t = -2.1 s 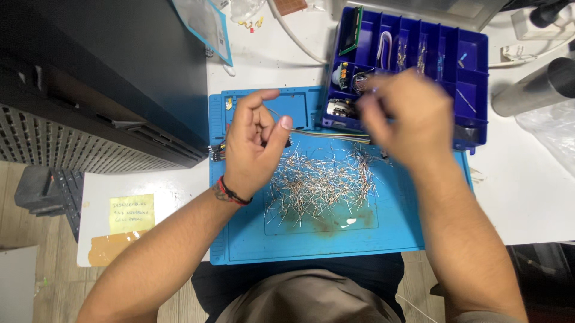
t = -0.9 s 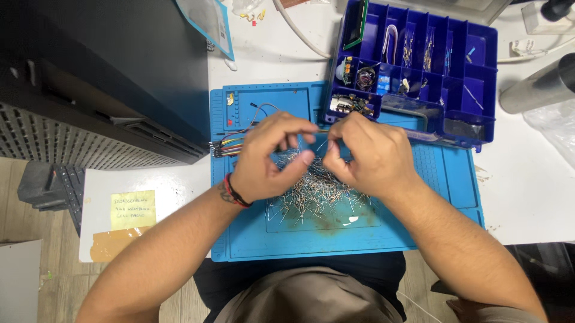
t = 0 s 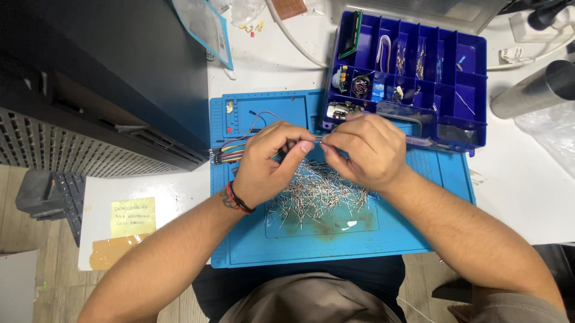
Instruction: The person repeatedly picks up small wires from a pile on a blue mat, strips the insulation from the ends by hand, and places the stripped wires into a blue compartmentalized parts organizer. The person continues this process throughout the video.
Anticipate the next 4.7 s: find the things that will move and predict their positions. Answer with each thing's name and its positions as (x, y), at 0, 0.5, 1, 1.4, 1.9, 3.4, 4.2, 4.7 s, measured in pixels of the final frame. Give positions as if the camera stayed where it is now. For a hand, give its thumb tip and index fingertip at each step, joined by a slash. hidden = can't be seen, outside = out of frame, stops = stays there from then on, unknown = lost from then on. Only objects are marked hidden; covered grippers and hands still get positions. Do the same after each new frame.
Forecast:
left hand: (308, 141)/(314, 141) (318, 148)/(323, 142) (319, 149)/(323, 138) (316, 146)/(322, 143) stops

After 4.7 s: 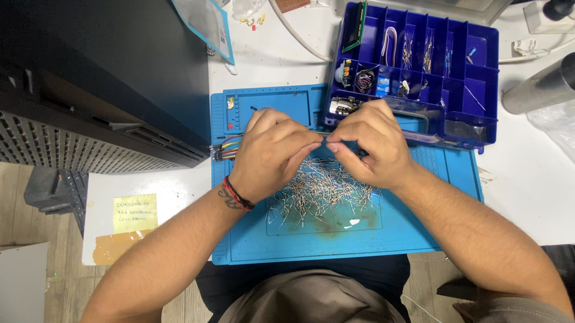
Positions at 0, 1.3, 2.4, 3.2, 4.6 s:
left hand: (316, 142)/(321, 137) (309, 134)/(314, 128) (279, 116)/(276, 97) (288, 117)/(296, 101) (296, 128)/(304, 124)
right hand: (328, 140)/(329, 138) (376, 80)/(415, 34) (319, 156)/(308, 151) (305, 175)/(301, 161) (312, 167)/(303, 156)

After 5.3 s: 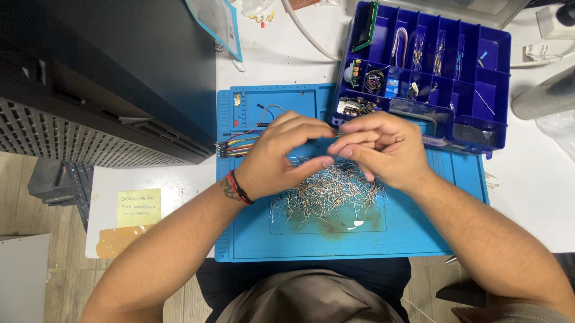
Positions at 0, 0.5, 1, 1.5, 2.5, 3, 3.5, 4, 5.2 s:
left hand: (331, 158)/(338, 135) (326, 145)/(333, 141) (327, 147)/(328, 142) (325, 147)/(327, 143) (327, 151)/(330, 146) (325, 147)/(327, 144) (323, 145)/(330, 142) (326, 148)/(331, 146) (320, 143)/(325, 141)
right hand: (342, 153)/(343, 128) (334, 149)/(335, 131) (332, 151)/(331, 145) (333, 148)/(332, 142) (331, 148)/(331, 147) (332, 146)/(334, 146) stops

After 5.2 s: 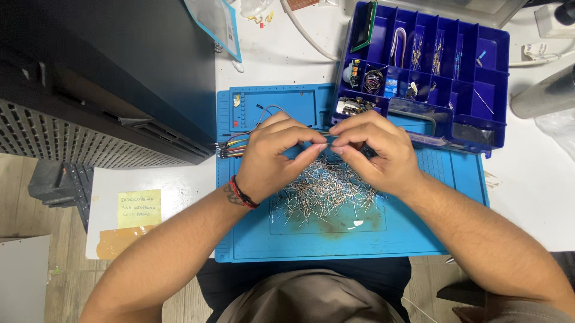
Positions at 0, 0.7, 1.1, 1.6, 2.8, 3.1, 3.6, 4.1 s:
right hand: (333, 142)/(334, 143) (333, 147)/(336, 149) (344, 160)/(347, 154) (329, 154)/(335, 141) (338, 144)/(341, 148) (329, 147)/(336, 146) (333, 146)/(332, 147) (342, 144)/(341, 148)

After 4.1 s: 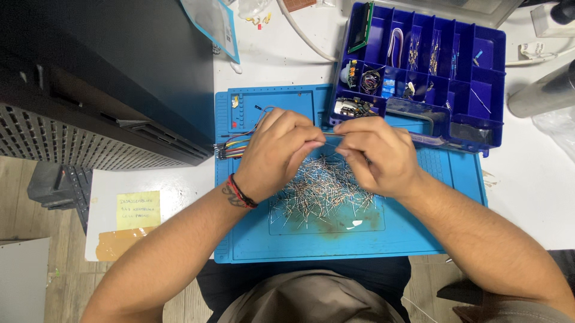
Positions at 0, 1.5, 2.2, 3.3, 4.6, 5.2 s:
small resistor with thin wire leads: (331, 146) (328, 145) (322, 156) hidden hidden hidden
left hand: (318, 142)/(323, 136) (319, 144)/(326, 137) (322, 148)/(322, 143) (314, 137)/(317, 130) (294, 121)/(298, 110) (291, 120)/(292, 104)
right hand: (340, 144)/(339, 148) (336, 141)/(335, 144) (323, 160)/(327, 124) (408, 66)/(444, 14) (358, 145)/(355, 164) (372, 157)/(366, 174)

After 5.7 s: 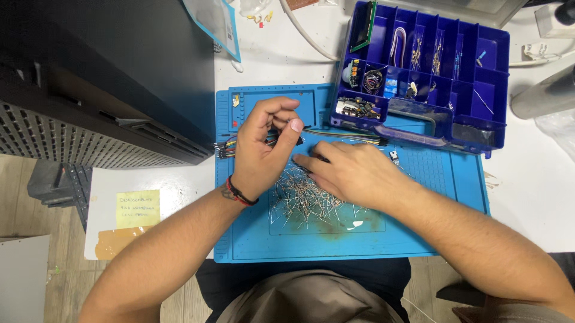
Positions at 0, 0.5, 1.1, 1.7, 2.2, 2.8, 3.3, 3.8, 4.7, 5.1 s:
small resistor with thin wire leads: hidden (311, 163) (332, 147) stops
left hand: (295, 120)/(294, 104) (301, 123)/(301, 106) (326, 151)/(332, 142) (303, 149)/(311, 143) (325, 152)/(329, 149) (326, 148)/(331, 149) (326, 151)/(329, 149) (328, 152)/(330, 151) (325, 148)/(329, 148) (326, 147)/(334, 146)
right hand: (311, 172)/(304, 162) (320, 160)/(321, 162) (334, 146)/(342, 142) (338, 145)/(339, 141) (337, 145)/(338, 141) (335, 148)/(336, 147) (335, 147)/(336, 148) (337, 146)/(338, 146) (338, 142)/(342, 144) (336, 144)/(337, 144)

